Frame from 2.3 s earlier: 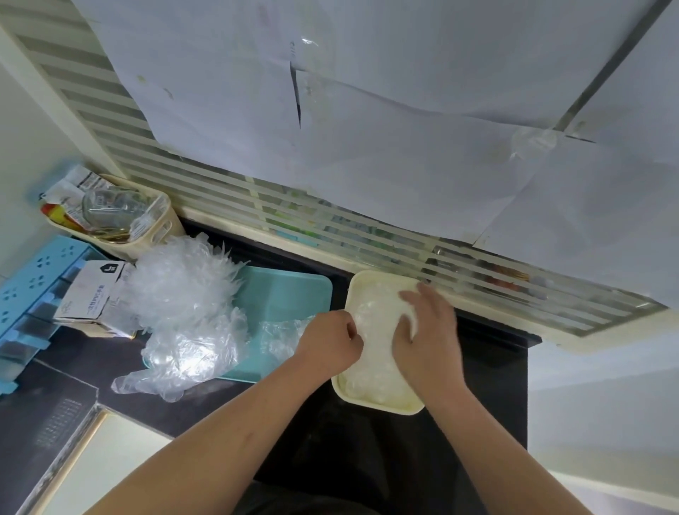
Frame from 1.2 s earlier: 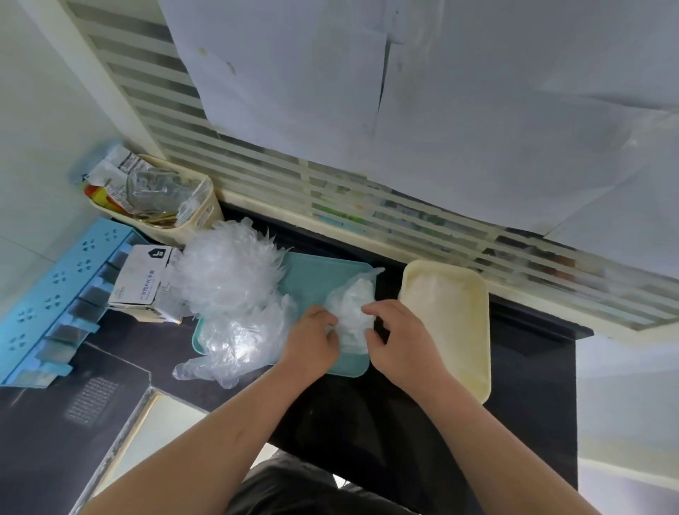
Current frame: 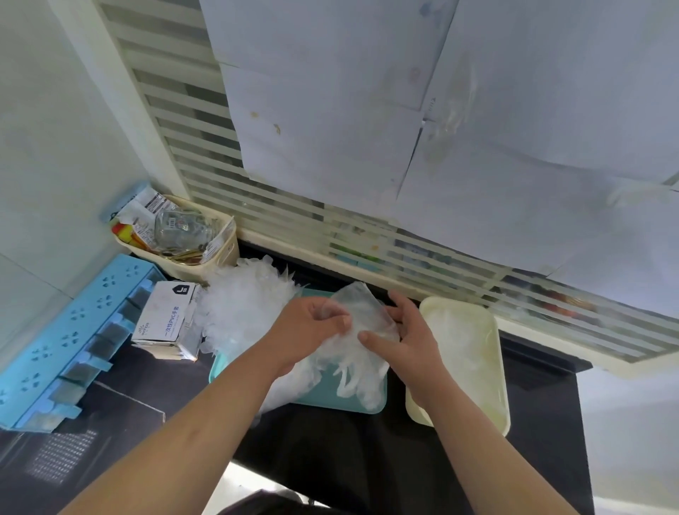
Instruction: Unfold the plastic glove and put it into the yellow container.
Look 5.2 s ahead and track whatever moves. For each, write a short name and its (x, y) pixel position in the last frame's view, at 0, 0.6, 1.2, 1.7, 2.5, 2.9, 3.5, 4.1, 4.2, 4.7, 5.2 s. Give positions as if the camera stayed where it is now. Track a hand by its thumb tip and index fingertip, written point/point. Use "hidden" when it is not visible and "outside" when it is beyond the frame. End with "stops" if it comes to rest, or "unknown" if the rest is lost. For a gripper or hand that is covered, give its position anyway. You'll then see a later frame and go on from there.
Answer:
clear plastic glove: (358, 342) (353, 350) (350, 350) (362, 359) (500, 395) (485, 393) (462, 371) (456, 347) (448, 350) (462, 360) (462, 360)
small bunch of clear plastic gloves: (289, 384) (289, 384) (289, 384) (289, 384) (289, 384) (289, 384) (289, 384) (289, 384) (289, 384) (247, 378) (304, 363)
left hand: (351, 320)/(350, 318) (327, 282)/(342, 311) (307, 275)/(308, 277) (322, 296)/(321, 295) (498, 326)/(497, 321) (430, 346)/(431, 325) (444, 326)/(427, 334) (423, 346)/(421, 348) (413, 352)/(413, 354) (324, 350)/(319, 351) (300, 391)/(282, 354)
right hand: (359, 332)/(381, 294) (381, 336)/(385, 341) (373, 338)/(373, 338) (394, 345)/(392, 343) (526, 383)/(511, 385) (530, 364)/(514, 370) (476, 325)/(473, 319) (433, 384)/(421, 348) (430, 388)/(420, 354) (364, 355)/(367, 356) (320, 374)/(324, 349)

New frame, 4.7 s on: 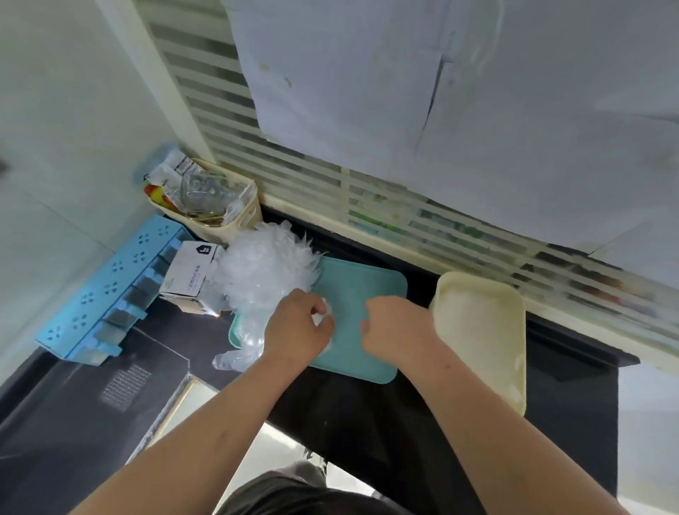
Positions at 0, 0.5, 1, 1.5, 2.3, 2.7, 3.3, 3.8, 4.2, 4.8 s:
small bunch of clear plastic gloves: (253, 334) (315, 328) (346, 319) (354, 319) (347, 318) stops
clear plastic glove: hidden hidden hidden (378, 264) (349, 259) (336, 283) (352, 290) (386, 292) (445, 314) (469, 324)
left hand: (330, 316)/(325, 316) (308, 353)/(295, 318) (322, 297)/(328, 291) (350, 288)/(333, 256) (332, 271)/(318, 286) (321, 259)/(335, 264) (342, 258)/(339, 265) (385, 263)/(388, 268) (426, 279)/(429, 279) (448, 297)/(451, 289)
right hand: (367, 324)/(372, 324) (325, 338)/(333, 315) (370, 313)/(366, 321) (384, 274)/(383, 285) (331, 265)/(355, 251) (351, 285)/(343, 274) (377, 282)/(362, 286) (401, 293)/(419, 296) (476, 299)/(480, 304) (538, 319)/(527, 306)

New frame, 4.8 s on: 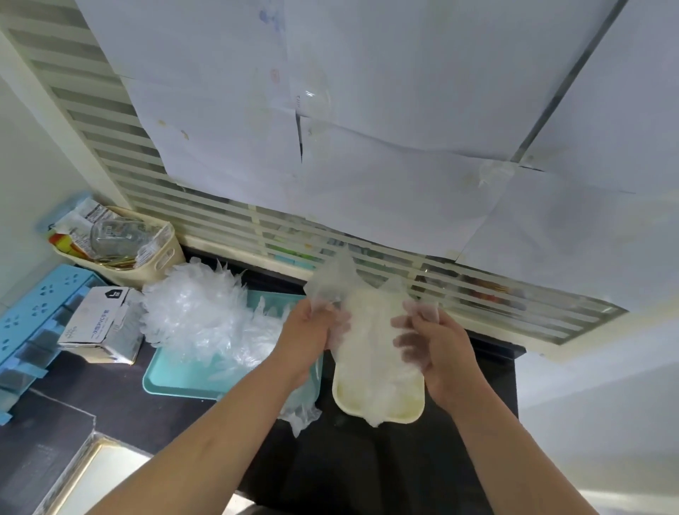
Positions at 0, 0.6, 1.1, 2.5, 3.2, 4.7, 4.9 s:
clear plastic glove: (371, 334) (397, 370) (378, 352) (382, 341) (387, 357) hidden hidden
clear plastic glove: (300, 409) (300, 409) (300, 409) (280, 420) (272, 415) (338, 381) (337, 382)
left hand: (338, 308)/(342, 301) (371, 342)/(372, 342) (332, 319)/(330, 313) (291, 421)/(293, 401) (238, 355)/(242, 354) (308, 320)/(316, 315) (325, 332)/(333, 323)
right hand: (413, 318)/(404, 308) (431, 328)/(420, 333) (385, 304)/(380, 308) (347, 362)/(344, 336) (300, 407)/(322, 400) (345, 349)/(345, 353) (342, 346)/(342, 348)

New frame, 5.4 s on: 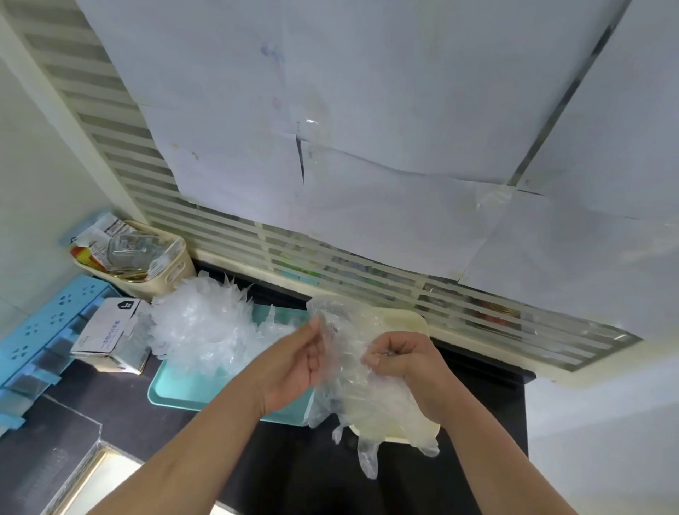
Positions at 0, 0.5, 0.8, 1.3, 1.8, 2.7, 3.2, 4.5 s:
clear plastic glove: (363, 377) (387, 394) (405, 426) (391, 388) (381, 370) (373, 361) (367, 345) (367, 345)
left hand: (327, 320)/(340, 326) (355, 320)/(360, 321) (374, 373)/(382, 367) (361, 366)/(363, 350) (349, 347)/(356, 341) (334, 389)/(329, 384) (297, 359)/(299, 361) (277, 337)/(279, 340)
right hand: (367, 366)/(367, 366) (396, 406)/(401, 411) (415, 400)/(411, 401) (405, 342)/(403, 345) (385, 365)/(382, 336) (350, 400)/(362, 368) (335, 392)/(336, 406) (287, 320)/(288, 326)

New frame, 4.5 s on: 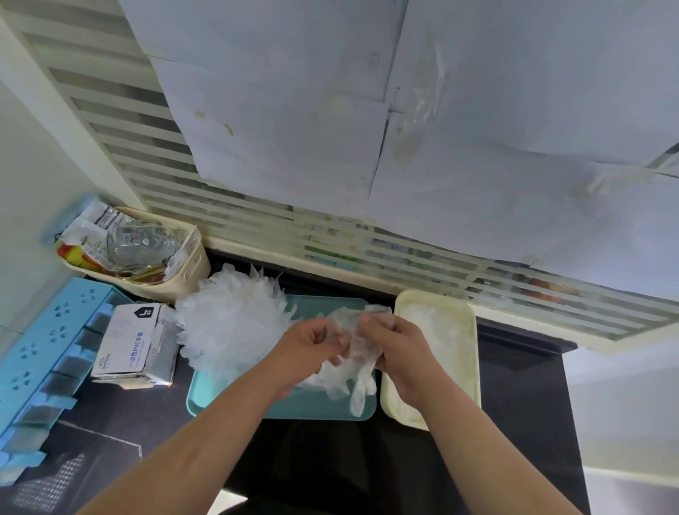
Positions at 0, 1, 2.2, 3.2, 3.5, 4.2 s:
small bunch of clear plastic gloves: (329, 374) (329, 374) (331, 356) (319, 373) stops
clear plastic glove: (355, 345) (369, 360) (383, 408) (340, 355) (369, 375) (446, 366)
left hand: (346, 341)/(346, 344) (344, 307)/(348, 314) (327, 368)/(326, 367) (331, 328)/(344, 333) (345, 312)/(356, 342) (385, 300)/(389, 306)
right hand: (360, 323)/(356, 328) (355, 337)/(348, 331) (389, 383)/(368, 378) (359, 360)/(355, 356) (389, 345)/(384, 344) (462, 388)/(454, 384)

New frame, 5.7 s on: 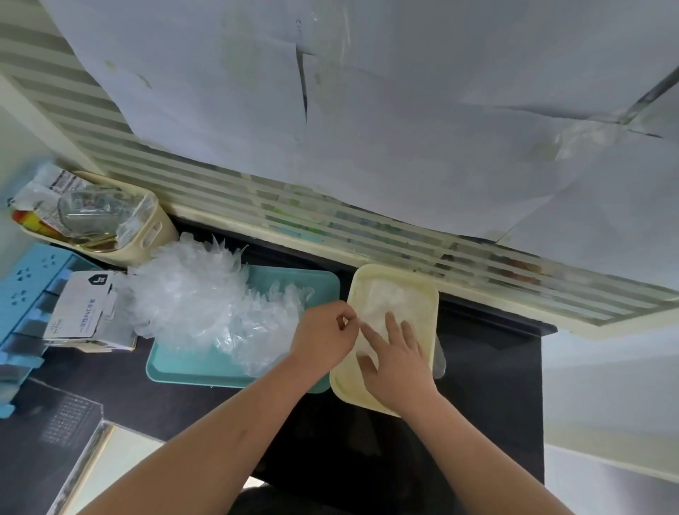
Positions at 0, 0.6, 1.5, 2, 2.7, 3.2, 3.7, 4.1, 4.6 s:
small bunch of clear plastic gloves: (267, 327) (284, 329) (266, 349) stops
clear plastic glove: (390, 324) (363, 324) (360, 328) (360, 328) (360, 328) (360, 328) hidden hidden hidden
clear plastic glove: hidden hidden (260, 318) (278, 315) (279, 328) (291, 341) (370, 347) (398, 376) (384, 351)
left hand: (355, 318)/(357, 321) (280, 353)/(287, 347) (238, 276)/(271, 302) (272, 295)/(284, 303) (275, 293)/(294, 297) (275, 297)/(290, 303) (315, 291)/(332, 291) (380, 311)/(386, 308) (363, 298)/(354, 291)
right hand: (361, 349)/(363, 318) (347, 342)/(344, 323) (277, 302)/(282, 304) (300, 289)/(297, 303) (306, 290)/(295, 295) (300, 310)/(302, 330) (391, 318)/(380, 323) (417, 336)/(406, 347) (404, 295)/(403, 297)

